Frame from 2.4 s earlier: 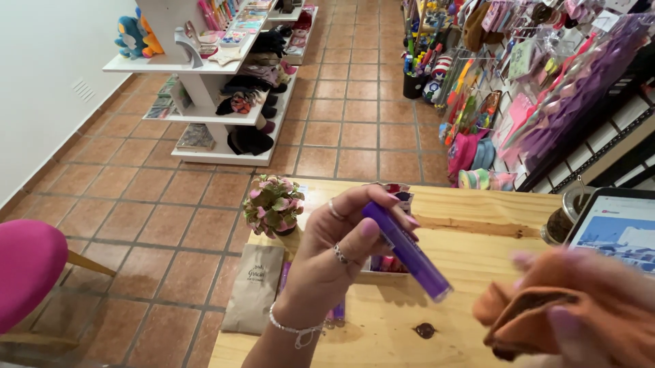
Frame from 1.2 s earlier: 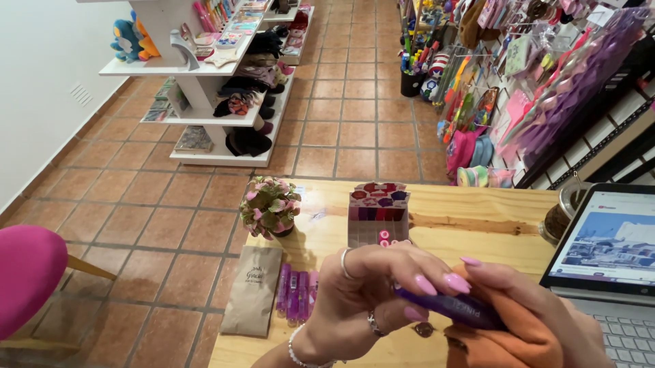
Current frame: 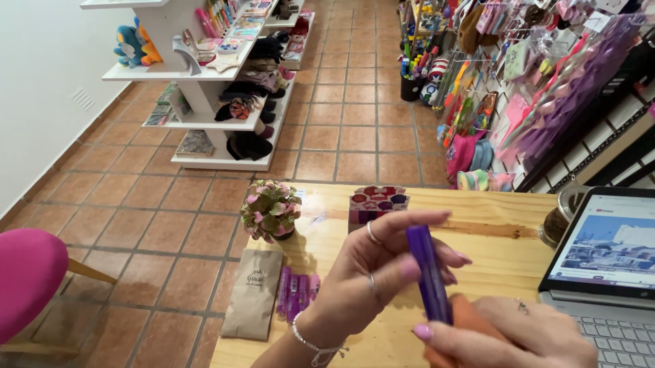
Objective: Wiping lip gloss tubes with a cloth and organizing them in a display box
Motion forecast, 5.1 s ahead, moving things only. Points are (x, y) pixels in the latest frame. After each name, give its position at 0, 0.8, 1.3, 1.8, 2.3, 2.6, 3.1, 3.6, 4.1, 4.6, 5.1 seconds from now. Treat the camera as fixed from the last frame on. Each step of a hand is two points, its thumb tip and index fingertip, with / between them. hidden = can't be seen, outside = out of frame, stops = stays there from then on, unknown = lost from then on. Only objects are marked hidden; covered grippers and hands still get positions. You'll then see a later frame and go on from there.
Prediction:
orange cloth: (466, 329) (536, 298) (481, 293) (446, 304) (469, 297) (465, 289) (457, 310) (478, 301) (473, 320) (503, 306) (497, 305)
purple lip gloss tube: (429, 276) (392, 231) (441, 259) (411, 232) (396, 241) (427, 252) (407, 243) (393, 228) (418, 254) (408, 242) (447, 283)
left hand: (417, 272)/(444, 217) (387, 233)/(386, 168) (433, 287)/(444, 241) (413, 259)/(415, 206) (386, 241)/(389, 182) (428, 271)/(434, 229) (409, 256)/(399, 203) (370, 225)/(356, 190) (417, 261)/(396, 215) (401, 249)/(389, 206) (443, 301)/(416, 279)
right hand: (429, 327)/(418, 325) (505, 294)/(566, 250) (454, 306)/(479, 268) (446, 322)/(431, 282) (468, 312)/(460, 268) (459, 303)/(462, 264) (450, 327)/(433, 284) (465, 322)/(475, 276) (452, 340)/(464, 288) (465, 324)/(505, 271) (466, 313)/(511, 271)

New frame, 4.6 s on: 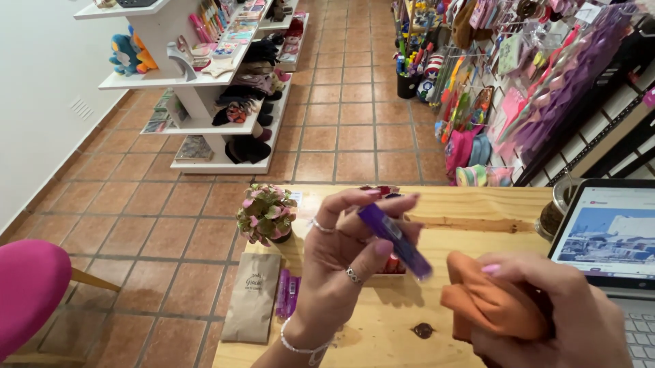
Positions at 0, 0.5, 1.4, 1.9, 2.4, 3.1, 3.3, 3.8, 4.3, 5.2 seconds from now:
orange cloth: (493, 302) (488, 301) (499, 280) (463, 301) (449, 343) (507, 292) (514, 296) (506, 295) (494, 292) (509, 296)
purple lip gloss tube: (395, 241) (431, 281) (415, 261) (415, 262) (407, 273) (380, 243) (365, 225) (367, 234) (371, 240) (370, 249)
left hand: (388, 248)/(376, 206) (429, 299)/(401, 278) (399, 285)/(394, 279) (399, 266)/(400, 240) (390, 250)/(417, 209) (383, 241)/(387, 205) (372, 227)/(375, 208) (358, 232)/(364, 225) (356, 230)/(367, 232) (352, 235)/(362, 226)
right hand: (457, 320)/(493, 267) (458, 310)/(502, 266) (474, 281)/(508, 267) (443, 316)/(462, 252) (443, 340)/(424, 301) (487, 294)/(502, 246) (480, 293)/(498, 254) (472, 291)/(480, 267) (463, 294)/(484, 253) (470, 296)/(486, 263)

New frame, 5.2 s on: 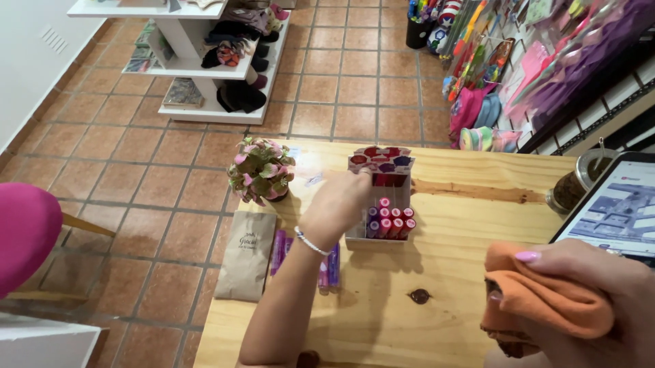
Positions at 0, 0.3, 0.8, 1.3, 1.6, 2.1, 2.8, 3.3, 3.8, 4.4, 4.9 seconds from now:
orange cloth: (545, 296) (567, 304) (586, 329) (594, 332) (591, 332) (580, 321) (495, 280) (480, 279) (470, 261) (491, 285) (483, 288)
purple lip gloss tube: (334, 266) (334, 266) (334, 266) (343, 269) (351, 266) (368, 241) (381, 235) (399, 226) (399, 235) (399, 241) (430, 323)
left hand: (352, 201)/(364, 192) (333, 247)/(330, 229) (339, 304)/(338, 232) (355, 303)/(364, 229) (356, 294)/(376, 225) (378, 277)/(380, 191) (477, 308)/(482, 327) (440, 278)/(362, 210) (454, 306)/(408, 173) (363, 215)/(373, 194) (421, 324)/(423, 230)
right hand: (495, 291)/(519, 255) (523, 274)/(526, 256) (542, 324)/(575, 279) (545, 329)/(577, 282) (539, 325)/(577, 285) (528, 320)/(574, 276) (492, 295)/(529, 196) (466, 283)/(478, 222) (469, 280)/(460, 232) (512, 362)/(448, 333) (475, 311)/(460, 274)

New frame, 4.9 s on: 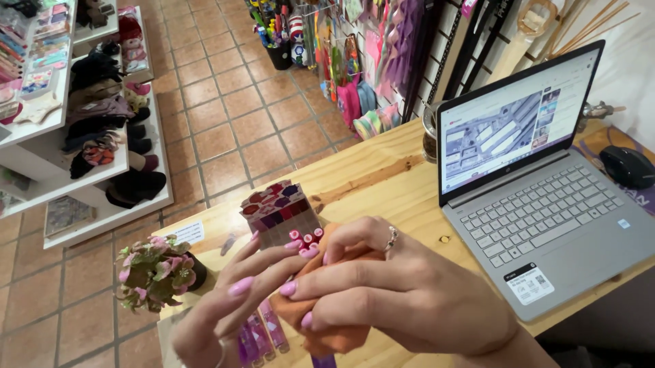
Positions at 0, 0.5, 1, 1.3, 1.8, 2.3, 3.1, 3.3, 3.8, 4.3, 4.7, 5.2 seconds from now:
orange cloth: (325, 307) (321, 299) (343, 209) (394, 189) (345, 235) (314, 274) (357, 293) (346, 284) (351, 290) (353, 262) (315, 282) (333, 270)
purple lip gloss tube: (321, 353) (281, 269) (275, 319) (264, 270) (278, 261) (287, 277) (304, 314) (292, 301) (290, 354) (303, 314) (250, 262) (273, 256)
left hand: outside/(250, 286) (259, 307)/(209, 286) outside/(196, 306) (308, 305)/(212, 268) (312, 282)/(233, 254) (312, 279)/(245, 267) (343, 331)/(233, 301) (325, 344)/(245, 294) outside/(248, 315) (342, 340)/(263, 294) (288, 298)/(220, 249) (306, 303)/(263, 273)
right hand: (328, 332)/(300, 307) (340, 351)/(310, 344) (353, 223)/(334, 211) (396, 190)/(410, 151) (351, 237)/(342, 216) (313, 296)/(296, 243) (336, 316)/(353, 251) (326, 304)/(341, 250) (339, 289)/(340, 241) (339, 273)/(349, 226) (302, 298)/(298, 256) (322, 283)/(322, 230)

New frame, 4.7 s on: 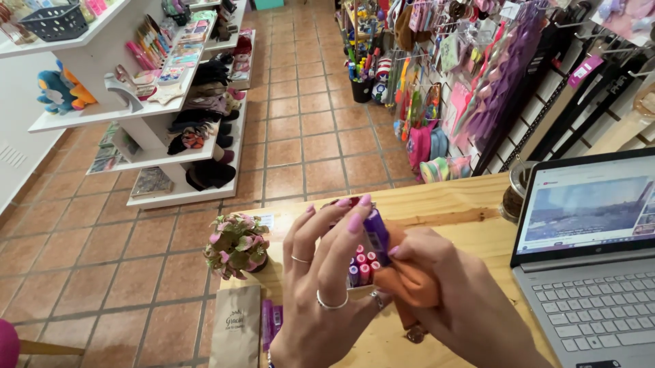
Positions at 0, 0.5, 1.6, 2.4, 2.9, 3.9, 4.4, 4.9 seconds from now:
orange cloth: (409, 281) (421, 279) (412, 245) (421, 260) (414, 290) (442, 255) (416, 287) (435, 277)
purple lip gloss tube: (379, 238) (397, 240) (381, 250) (375, 245) (371, 244) (410, 268) (378, 240) (412, 287)
left hand: (401, 279)/(361, 220) (414, 289)/(389, 250) (386, 282)/(361, 211) (382, 275)/(364, 209) (395, 275)/(351, 212) (429, 341)/(384, 203) (410, 302)/(369, 204) (426, 354)/(368, 218)
right hand: (391, 292)/(400, 253) (406, 288)/(419, 239) (425, 257)/(400, 237) (414, 288)/(377, 266) (419, 308)/(382, 299) (446, 264)/(426, 231) (413, 310)/(392, 283) (433, 298)/(413, 266)

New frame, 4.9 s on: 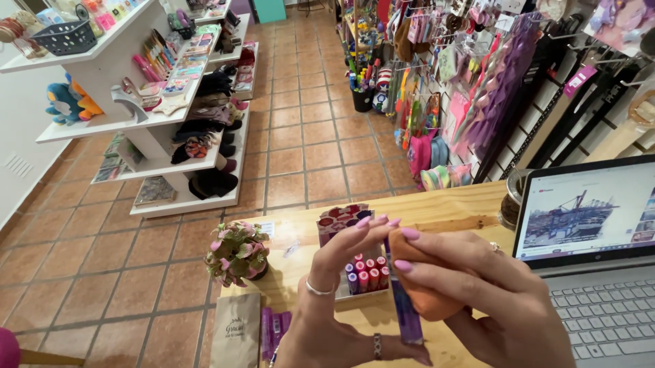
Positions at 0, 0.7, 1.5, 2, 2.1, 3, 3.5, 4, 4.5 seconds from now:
orange cloth: (425, 281) (425, 269) (408, 275) (439, 276) (440, 271) (424, 261) (441, 274) (400, 282) (415, 269)
purple lip gloss tube: (403, 291) (367, 244) (379, 275) (400, 269) (401, 263) (372, 254) (401, 272) (365, 243) (389, 250)
left hand: (417, 357)/(361, 224) (388, 274)/(344, 218) (406, 312)/(353, 244) (427, 318)/(381, 232) (423, 303)/(389, 225) (387, 282)/(354, 212) (420, 314)/(388, 226) (384, 277)/(347, 215) (405, 297)/(387, 227)
right hand: (424, 302)/(404, 270) (427, 283)/(405, 255) (416, 313)/(387, 297) (449, 278)/(437, 215) (438, 277)/(434, 217) (427, 271)/(412, 219) (428, 287)/(445, 224) (388, 303)/(389, 255) (419, 273)/(407, 237)

